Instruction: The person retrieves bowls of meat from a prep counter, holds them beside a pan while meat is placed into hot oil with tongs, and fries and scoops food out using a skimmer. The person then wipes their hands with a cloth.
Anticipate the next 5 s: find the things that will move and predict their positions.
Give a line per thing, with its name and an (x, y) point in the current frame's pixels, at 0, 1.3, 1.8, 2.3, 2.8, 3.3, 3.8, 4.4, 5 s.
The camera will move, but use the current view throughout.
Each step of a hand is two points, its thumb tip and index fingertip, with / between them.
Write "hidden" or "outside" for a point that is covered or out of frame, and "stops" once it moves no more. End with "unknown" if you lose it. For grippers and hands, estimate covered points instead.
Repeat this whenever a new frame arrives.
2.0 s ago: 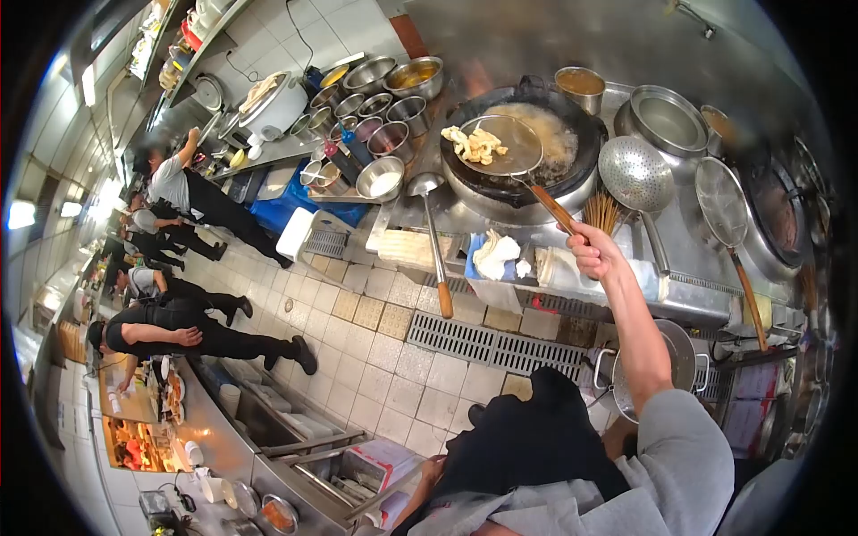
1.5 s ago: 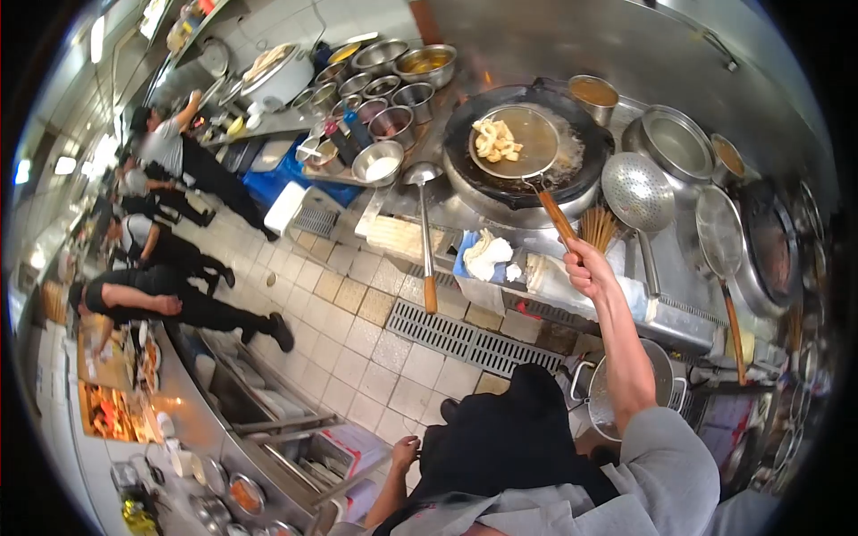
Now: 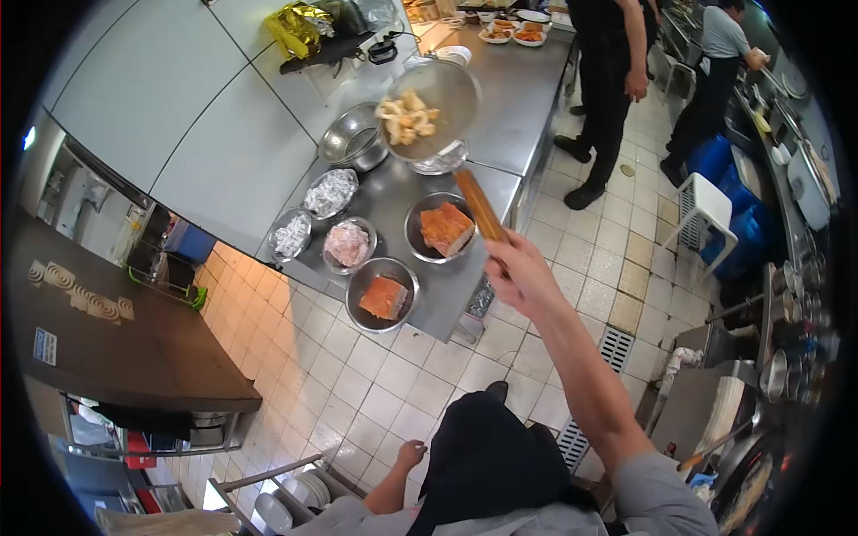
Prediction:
wire mesh skimmer with wooden handle: (434, 118) hidden hidden (748, 511) hidden hidden hidden (734, 516) (749, 500)
batch of browned fried meat pieces: (739, 494) (739, 494) (739, 494) (759, 482) hidden hidden hidden hidden hidden
left hand: (426, 448)/(423, 446) (498, 402)/(498, 397) (536, 424)/(537, 418) (543, 430)/(545, 422) (537, 412)/(539, 406) (524, 417)/(526, 411) (537, 405)/(538, 399) (530, 414)/(533, 411) (533, 411)/(535, 407)
right hand: (491, 244)/(486, 241) outside outside outside unknown

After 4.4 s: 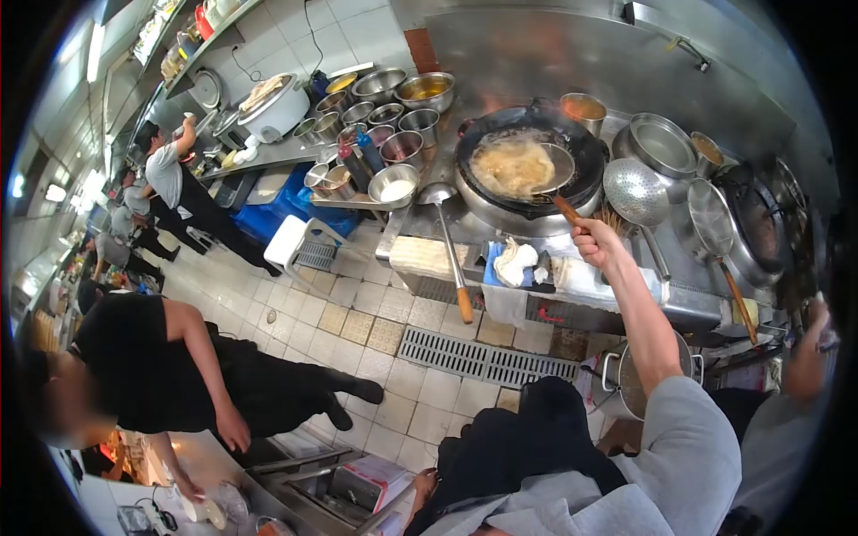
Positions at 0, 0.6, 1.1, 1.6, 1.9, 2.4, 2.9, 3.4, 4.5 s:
wire mesh skimmer with wooden handle: (543, 172) (532, 155) (550, 160) (684, 170) (687, 177) (648, 199) (582, 245) stops
batch of browned fried meat pieces: (513, 166) (508, 152) (518, 152) (644, 157) (649, 196) (638, 198) hidden hidden hidden
left hand: (435, 470)/(435, 466) (431, 470)/(430, 465) (432, 454)/(431, 449) (447, 433)/(446, 427) (452, 426)/(451, 423) (447, 443)/(447, 439) (450, 483)/(447, 479) outside/(433, 534) outside
right hand: (577, 218)/(580, 224) (560, 207)/(564, 218) (582, 226)/(586, 239) (673, 275)/(674, 260) (677, 267)/(687, 249) (639, 292)/(647, 284) (608, 384)/(613, 380) (614, 383)/(619, 379) (458, 460)/(456, 434)

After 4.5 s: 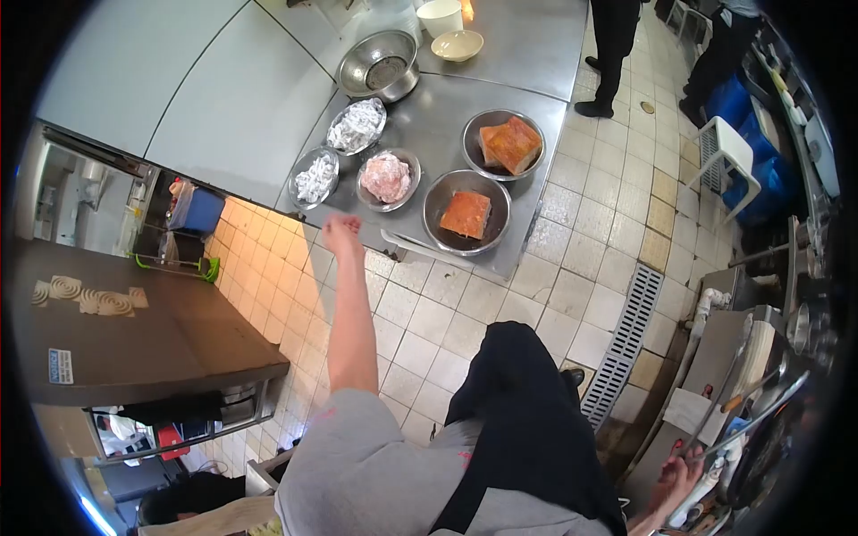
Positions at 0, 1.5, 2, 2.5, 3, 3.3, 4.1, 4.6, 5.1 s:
long metal tongs: (741, 418) (711, 336) (754, 305) (790, 424) hidden hidden hidden hidden hidden
shallow metal dish for floured strips: (357, 126) (373, 110) (618, 140) (787, 327) (800, 424) hidden (805, 412) hidden hidden
flour-coated meat strips: (357, 125) (376, 106) (622, 137) (802, 343) hidden hidden hidden hidden hidden
left hand: (335, 212)/(338, 214) (361, 128)/(364, 130) (591, 167)/(593, 165) (770, 348)/(773, 345) (794, 424)/(795, 421) (796, 434)/(796, 431) (800, 409)/(801, 407) unknown
right hand: (687, 460)/(699, 448) (698, 386)/(678, 375) (753, 388)/(770, 369) unknown

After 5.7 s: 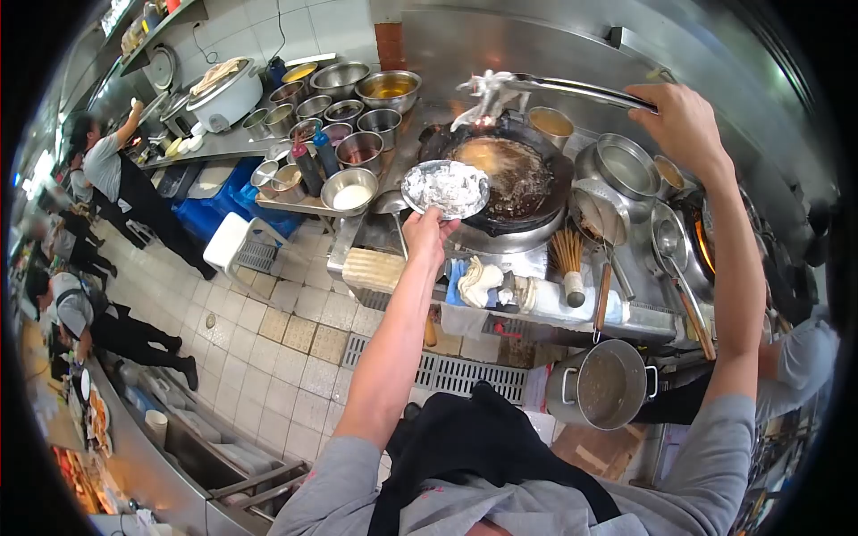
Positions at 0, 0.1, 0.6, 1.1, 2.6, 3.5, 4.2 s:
long metal tongs: (579, 90) (579, 106) (558, 138) (553, 179) (536, 159) (555, 169) (589, 93)
shallow metal dish for floured strips: (445, 190) (445, 189) (454, 200) (482, 188) (475, 191) (464, 192) (462, 191)
flour-coated meat strips: (488, 99) (508, 115) (455, 197) (482, 186) (476, 188) (463, 187) (535, 107)
left hand: (441, 210)/(441, 205) (441, 210)/(442, 204) (449, 220)/(448, 216) (475, 211)/(474, 209) (463, 210)/(462, 209) (465, 216)/(465, 211) (463, 206)/(462, 200)
right hand: (640, 113)/(634, 96) (630, 122)/(624, 107) (594, 157)/(595, 146) (610, 190)/(602, 173) (592, 172)/(585, 154) (605, 183)/(599, 167) (626, 114)/(627, 102)

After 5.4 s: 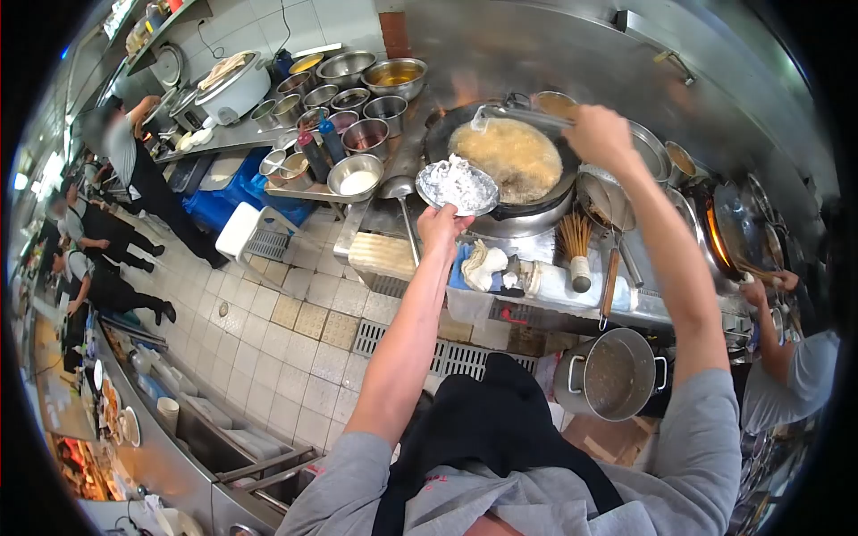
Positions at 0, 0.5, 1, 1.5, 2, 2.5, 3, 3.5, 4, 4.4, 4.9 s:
long metal tongs: (532, 117) (528, 151) (521, 122) (547, 100) (522, 147) (545, 135) (577, 101) (564, 197) (587, 94) (562, 119) (584, 167)
shallow metal dish for floured strips: (457, 189) (468, 181) (461, 187) (455, 189) (445, 206) (455, 195) (466, 201) (490, 191) (465, 207) (465, 202) (490, 201)
flour-coated meat strips: (457, 184) (470, 177) (460, 183) (476, 104) (444, 205) (466, 173) (517, 131) (493, 192) (525, 101) (465, 201) (508, 176)
left hand: (454, 205)/(455, 199) (465, 202)/(464, 201) (459, 204)/(460, 198) (453, 204)/(453, 200) (441, 225)/(442, 222) (452, 213)/(452, 209) (466, 220)/(460, 217) (491, 224)/(488, 217) (464, 225)/(461, 218) (465, 224)/(462, 216) (485, 222)/(482, 217)
right hand: (577, 128)/(580, 126) (578, 167)/(577, 152) (564, 142)/(566, 132) (597, 125)/(593, 110) (570, 174)/(572, 155) (603, 158)/(602, 140) (619, 126)/(622, 114) (616, 209)/(609, 191) (628, 122)/(630, 108) (604, 146)/(605, 130) (636, 188)/(631, 171)

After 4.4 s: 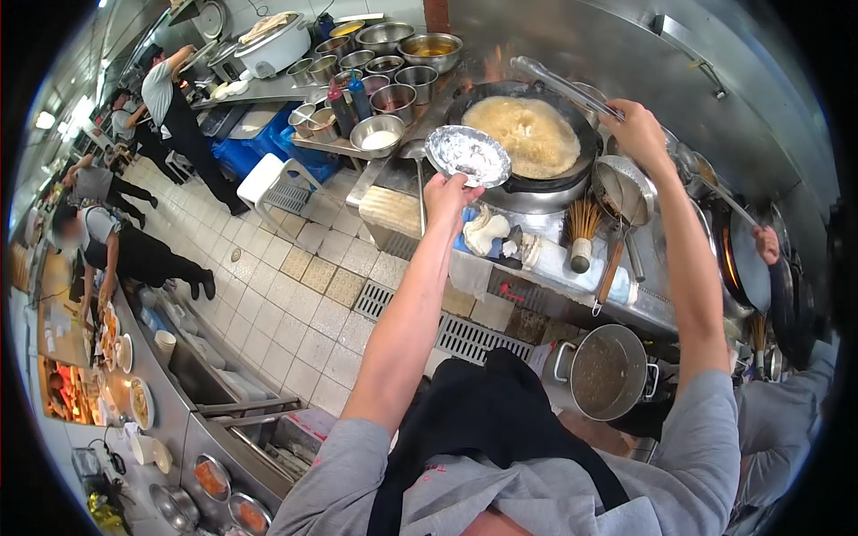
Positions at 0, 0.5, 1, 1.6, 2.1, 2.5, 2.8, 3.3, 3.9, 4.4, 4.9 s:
long metal tongs: (567, 88) (581, 131) (600, 103) (577, 149) (554, 99) (574, 140) (586, 130) (577, 145) (582, 153) (562, 170) hidden
shallow metal dish for floured strips: (468, 157) (493, 160) (494, 146) (507, 150) (470, 152) (495, 143) (485, 146) (503, 140) (508, 141) (506, 145) (372, 233)
flour-coated meat strips: (468, 155) (505, 131) (563, 118) (518, 146) (514, 124) (506, 143) (525, 121) hidden hidden hidden hidden
left hand: (465, 176)/(464, 170) (485, 180)/(484, 175) (492, 156)/(491, 154) (499, 173)/(496, 172) (466, 167)/(465, 163) (489, 166)/(488, 166) (482, 168)/(481, 165) (495, 164)/(494, 163) (497, 172)/(499, 166) (498, 177)/(499, 174) (370, 264)/(372, 262)
right hand: (606, 117)/(610, 105) (632, 157)/(629, 142) (628, 133)/(633, 126) (620, 169)/(618, 154) (585, 128)/(592, 117) (621, 162)/(618, 143) (626, 155)/(626, 146) (621, 166)/(617, 160) (625, 168)/(618, 159) (607, 182)/(601, 169) (619, 147)/(625, 129)

